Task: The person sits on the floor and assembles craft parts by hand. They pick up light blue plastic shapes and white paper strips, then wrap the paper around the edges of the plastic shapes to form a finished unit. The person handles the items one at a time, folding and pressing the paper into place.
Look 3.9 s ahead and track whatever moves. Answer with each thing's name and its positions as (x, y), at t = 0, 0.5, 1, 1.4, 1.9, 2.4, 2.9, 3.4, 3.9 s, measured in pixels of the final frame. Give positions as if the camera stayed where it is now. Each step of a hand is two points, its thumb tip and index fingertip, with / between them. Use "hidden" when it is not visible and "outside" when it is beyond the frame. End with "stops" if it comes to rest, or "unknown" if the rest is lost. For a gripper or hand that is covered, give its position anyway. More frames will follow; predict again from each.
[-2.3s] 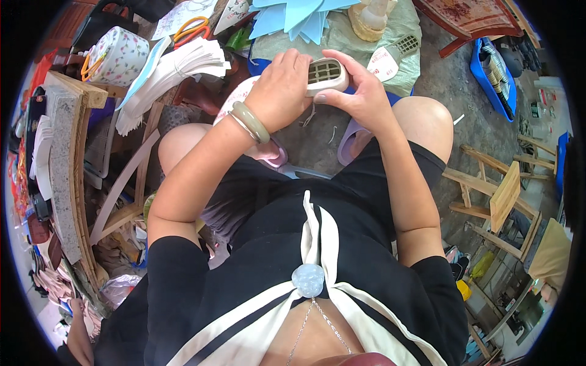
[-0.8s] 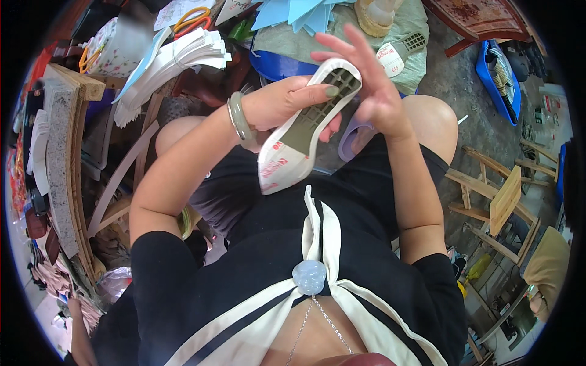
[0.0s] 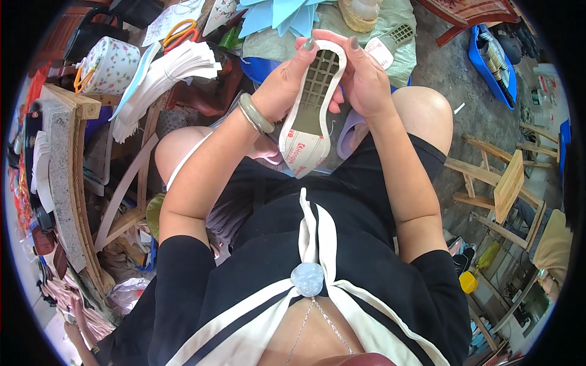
blue insole with white trim and gridded underside: (311, 108) (307, 109) (327, 97) (342, 102) (351, 92) (269, 37) (184, 42) (152, 55) (152, 55)
left hand: (307, 40)/(340, 75) (308, 41)/(337, 72) (319, 67)/(342, 84) (326, 89)/(337, 98) (325, 107)/(340, 109) (243, 65)/(273, 49) (172, 102)/(213, 58) (184, 98)/(206, 57) (216, 59)/(238, 37)
right hand: (346, 40)/(316, 36) (327, 61)/(321, 25) (359, 33)/(346, 20) (387, 29)/(349, 22) (381, 44)/(338, 24) (322, 77)/(295, 97) (183, 64)/(181, 60) (186, 122)/(183, 80) (204, 91)/(217, 38)

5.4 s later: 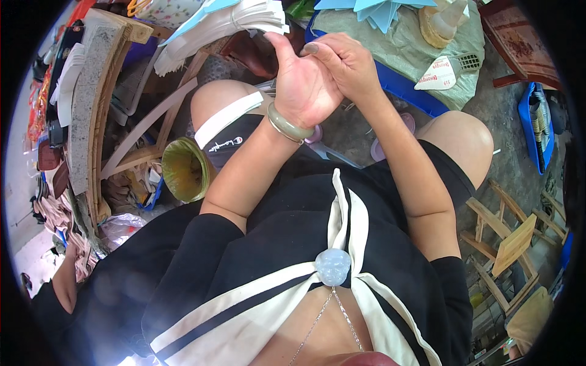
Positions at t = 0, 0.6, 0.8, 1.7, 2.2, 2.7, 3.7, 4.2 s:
white edging strip: (228, 115) (228, 115) (228, 115) (228, 115) (228, 115) (228, 115) (233, 110) (232, 99)
left hand: (263, 41)/(346, 33) (222, 92)/outside (256, 105)/(267, 4) (378, 142)/(359, 67) (307, 52)/(314, 42) (284, 28)/outside (228, 126)/(223, 115) (223, 118)/(221, 110)
right hand: (311, 54)/(312, 39) (305, 69)/(290, 46) (310, 52)/(286, 60) (349, 50)/(315, 65) (320, 69)/(307, 46) (331, 66)/(328, 58) (257, 104)/(249, 96) (248, 84)/(246, 81)

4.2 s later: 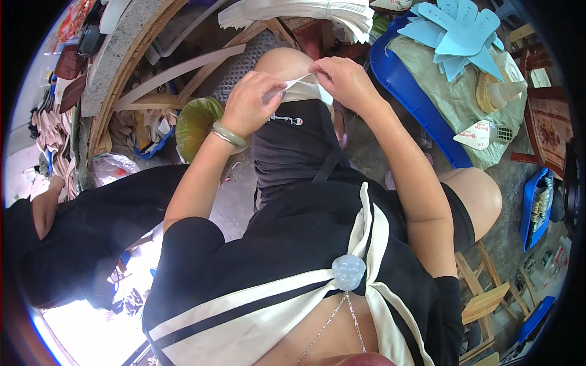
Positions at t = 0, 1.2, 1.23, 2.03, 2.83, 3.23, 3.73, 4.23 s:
light blue pointed insole: (468, 35) (468, 35) (468, 35) (467, 27) (473, 21) (476, 10) hidden (493, 62)
white edging strip: (297, 81) (439, 127) (443, 129) (494, 100) (458, 46) (457, 43) (477, 106) (538, 152)
left hand: (279, 95)/(280, 87) (402, 101)/(409, 97) (416, 106)/(422, 102) (437, 26)/(438, 21) (435, 8)/(439, 5) outside unknown
right hand: (317, 73)/(316, 69) (410, 121)/(408, 95) (409, 115)/(405, 93) (479, 74)/(475, 72) (438, 45)/(441, 43) (435, 43)/(438, 41) (454, 41)/(456, 41) (488, 81)/(490, 73)

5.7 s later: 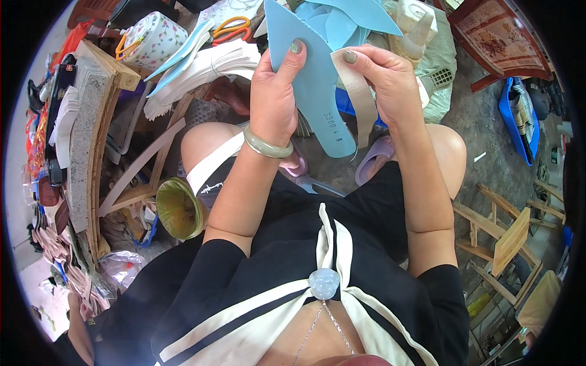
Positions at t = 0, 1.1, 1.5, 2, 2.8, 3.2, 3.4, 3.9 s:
light blue pointed insole: (309, 78) (324, 74) (276, 69) (269, 70) (271, 72) (241, 70) (236, 69) (248, 72)
white edging strip: (361, 99) (351, 77) (322, 70) (311, 60) (306, 71) (280, 75) (272, 75) (282, 70)
left hand: (298, 47)/(300, 41) (327, 76)/(321, 51) (246, 57)/(291, 34) (233, 58)/(282, 30) (235, 51)/(279, 31) (190, 55)/(241, 24) (193, 53)/(241, 24) (206, 52)/(252, 21)
right hand: (349, 54)/(340, 51) (341, 66)/(339, 63) (323, 66)/(314, 54) (325, 64)/(318, 56) (314, 110)/(316, 106) (338, 90)/(340, 92) (336, 87)/(327, 87) (321, 103)/(315, 99)

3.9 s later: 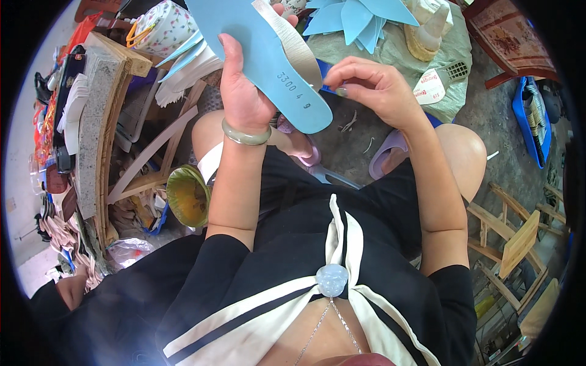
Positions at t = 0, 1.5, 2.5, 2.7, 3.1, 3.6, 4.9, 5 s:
light blue pointed insole: (264, 55) (258, 52) (278, 55) (278, 59) (282, 57) (294, 56) (294, 57) (277, 53)
white edging strip: (299, 53) (308, 64) (330, 52) (313, 55) (320, 68) (319, 69) (337, 95) (327, 83)
left hand: (221, 32)/(267, 5) (214, 38)/(268, 7) (242, 43)/(290, 18) (241, 48)/(297, 21) (242, 44)/(294, 30) (279, 42)/(312, 38) (316, 69)/(318, 55) (299, 59)/(300, 44)
right hand: (338, 89)/(332, 85) (343, 77)/(338, 62) (335, 50)/(328, 42) (323, 58)/(315, 53) (324, 63)/(312, 65) (317, 80)/(317, 73) (339, 61)/(331, 48) (336, 78)/(328, 59)

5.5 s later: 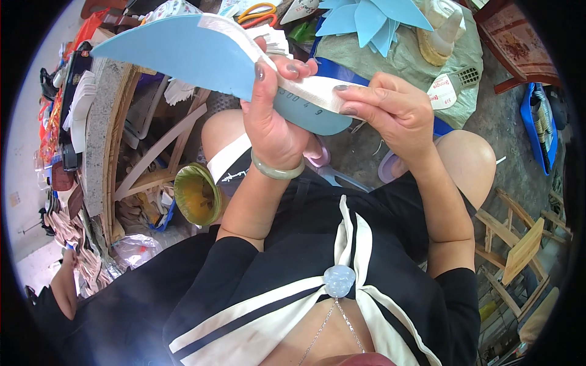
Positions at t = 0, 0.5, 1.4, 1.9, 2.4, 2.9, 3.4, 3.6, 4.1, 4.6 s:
light blue pointed insole: (224, 66) (207, 85) (354, 94) (334, 124) (351, 118) (329, 118) (325, 121) (320, 122) (330, 117) (322, 120)
white edging strip: (311, 90) (304, 111) (374, 85) (373, 67) (345, 52) (285, 48) (266, 56) (253, 63) (265, 46) (244, 53)
left hand: (256, 72)/(258, 38) (229, 102)/(255, 58) (345, 113)/(343, 94) (371, 100)/(374, 88) (350, 75)/(367, 74) (289, 74)/(323, 50) (308, 84)/(321, 78) (297, 89)/(313, 78) (333, 91)/(342, 86) (309, 86)/(323, 83)
right hand: (349, 108)/(342, 90) (334, 131)/(329, 108) (390, 74)/(376, 61) (402, 66)/(401, 50) (378, 60)/(365, 53) (344, 107)/(344, 90) (344, 115)/(342, 96) (348, 123)/(345, 106) (369, 104)/(359, 97) (361, 106)/(355, 105)

